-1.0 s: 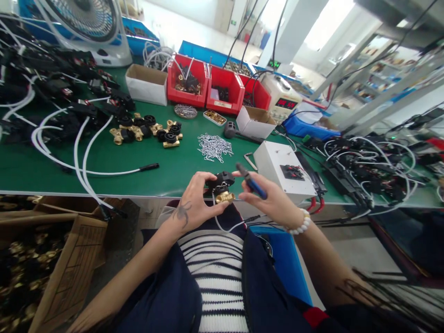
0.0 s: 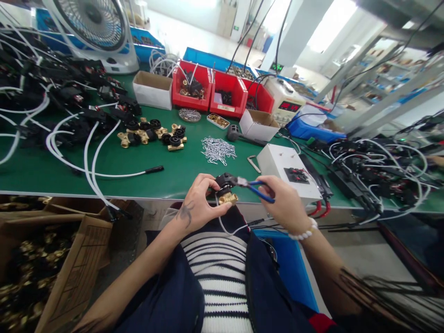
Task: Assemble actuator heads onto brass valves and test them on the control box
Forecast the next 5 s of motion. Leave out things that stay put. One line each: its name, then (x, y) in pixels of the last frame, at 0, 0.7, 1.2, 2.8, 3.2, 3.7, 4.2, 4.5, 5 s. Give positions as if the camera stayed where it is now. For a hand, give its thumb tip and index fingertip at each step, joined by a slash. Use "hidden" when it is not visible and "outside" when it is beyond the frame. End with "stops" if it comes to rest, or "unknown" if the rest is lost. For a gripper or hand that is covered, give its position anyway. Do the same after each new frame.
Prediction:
blue-handled pliers: (255, 188) (247, 193) (296, 176) (246, 193) (248, 189) (254, 188) (261, 186) (266, 176) (245, 177)
left hand: (229, 202)/(220, 191) (229, 202)/(220, 192) (229, 203)/(220, 193) (229, 203)/(217, 193) (229, 204)/(218, 194) (234, 219)/(220, 192) (234, 207)/(218, 190) stops
right hand: (262, 188)/(257, 183) (261, 190)/(253, 187) (274, 180)/(270, 175) (260, 193)/(250, 191) (261, 189)/(250, 187) unknown

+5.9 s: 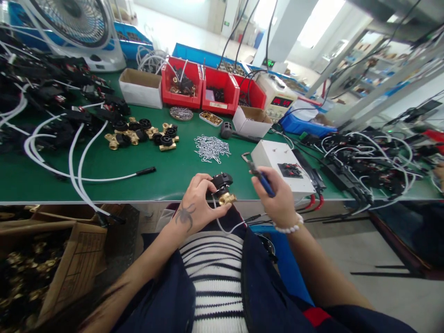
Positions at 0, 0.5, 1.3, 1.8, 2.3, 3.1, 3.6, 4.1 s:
black actuator head with brass valve: (222, 187) (221, 187) (222, 187) (220, 188) (221, 186) (221, 186) (220, 188) (233, 196)
blue-handled pliers: (260, 178) (272, 180) (258, 182) (241, 192) (266, 178) (260, 179) (239, 185) hidden
left hand: (226, 203)/(215, 194) (225, 203)/(214, 194) (226, 203)/(214, 195) (225, 204)/(213, 195) (225, 203)/(213, 195) (225, 202)/(213, 194) (224, 204)/(213, 191) (241, 221)/(228, 199)
right hand: (251, 181)/(248, 173) (262, 184)/(258, 177) (258, 186)/(251, 180) (253, 190)/(245, 187) (261, 180)/(255, 174) (256, 181)/(251, 175) (232, 190)/(244, 179) (239, 200)/(232, 170)

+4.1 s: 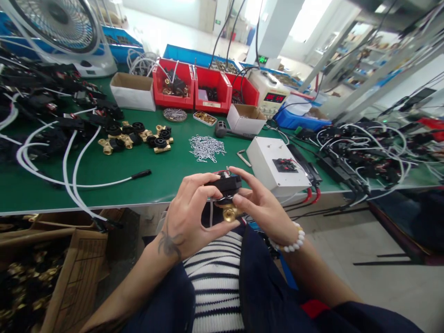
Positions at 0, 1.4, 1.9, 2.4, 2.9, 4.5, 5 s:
black actuator head with brass valve: (227, 193) (211, 182) (211, 180) (210, 181) (212, 184) hidden hidden
blue-handled pliers: hidden (236, 182) (241, 166) (250, 173) (229, 189) hidden hidden
left hand: (236, 218)/(222, 197) (218, 196)/(204, 186) stops
right hand: (232, 197)/(226, 168) (234, 175)/(238, 163) (243, 169)/(233, 174) (243, 180)/(235, 172) (233, 189)/(227, 183) unknown

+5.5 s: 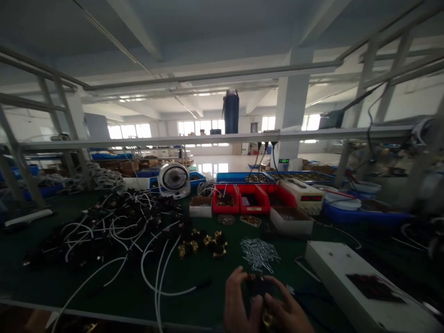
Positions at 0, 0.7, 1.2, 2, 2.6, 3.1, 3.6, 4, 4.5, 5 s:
black actuator head with brass valve: (259, 294) (306, 331) outside outside outside outside outside outside outside outside
left hand: (254, 288)/(245, 273) outside/(290, 297) outside/(301, 312) outside/(308, 320) outside/(319, 327) (297, 317)/(316, 327) (298, 319)/(316, 327) (297, 318)/(314, 322) (301, 320)/(303, 311) (301, 322)/(304, 319)
right hand: (264, 288)/(259, 277) (317, 251)/(317, 247) (316, 248)/(317, 248) (322, 253)/(321, 251) (320, 246)/(325, 255) (320, 245)/(325, 255) (320, 245)/(325, 254) (317, 243)/(325, 256) (318, 237)/(324, 254) (316, 238)/(323, 253)

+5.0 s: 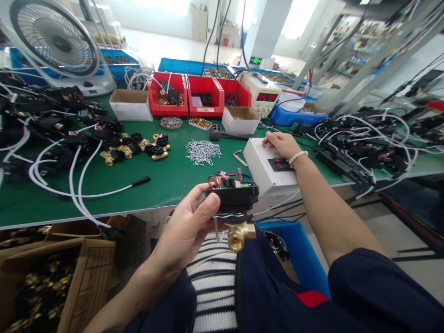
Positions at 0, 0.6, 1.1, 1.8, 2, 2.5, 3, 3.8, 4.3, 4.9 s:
black actuator head with brass valve: (233, 204) (233, 204) (218, 193) (206, 188) (206, 187) (206, 189) (208, 188) (212, 190) stops
blue-handled pliers: (246, 176) (246, 176) (246, 176) (230, 181) (233, 171) (250, 194) (314, 183) (234, 203) hidden hidden
left hand: (218, 190)/(226, 187) (221, 191)/(224, 185) (212, 183)/(209, 179) (193, 177)/(200, 177) (192, 177)/(203, 176) (195, 179)/(204, 177) (196, 179)/(206, 177) (197, 178)/(210, 178) (197, 180)/(207, 175) (200, 186)/(206, 172)
right hand: (262, 130)/(262, 144) (261, 133)/(262, 145) (261, 140)/(262, 141) (230, 176)/(229, 181) (246, 171)/(234, 180) (255, 197)/(246, 189) (263, 193)/(259, 185) (248, 199)/(242, 198) (222, 184)/(223, 171) (222, 201)/(214, 164)

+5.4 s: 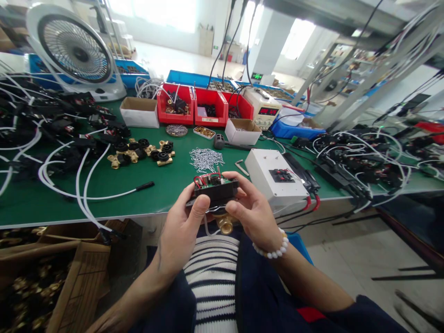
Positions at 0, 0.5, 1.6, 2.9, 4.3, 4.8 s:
black actuator head with brass valve: (216, 197) (226, 205) (232, 214) stops
left hand: (205, 191)/(209, 180) (210, 192)/(223, 189) (234, 220)/(224, 191) (240, 236)/(225, 193) stops
right hand: (223, 207)/(218, 175) (263, 151)/(264, 156) (261, 150)/(263, 152) (261, 148)/(264, 153) (261, 146)/(265, 156) (264, 140)/(266, 156)

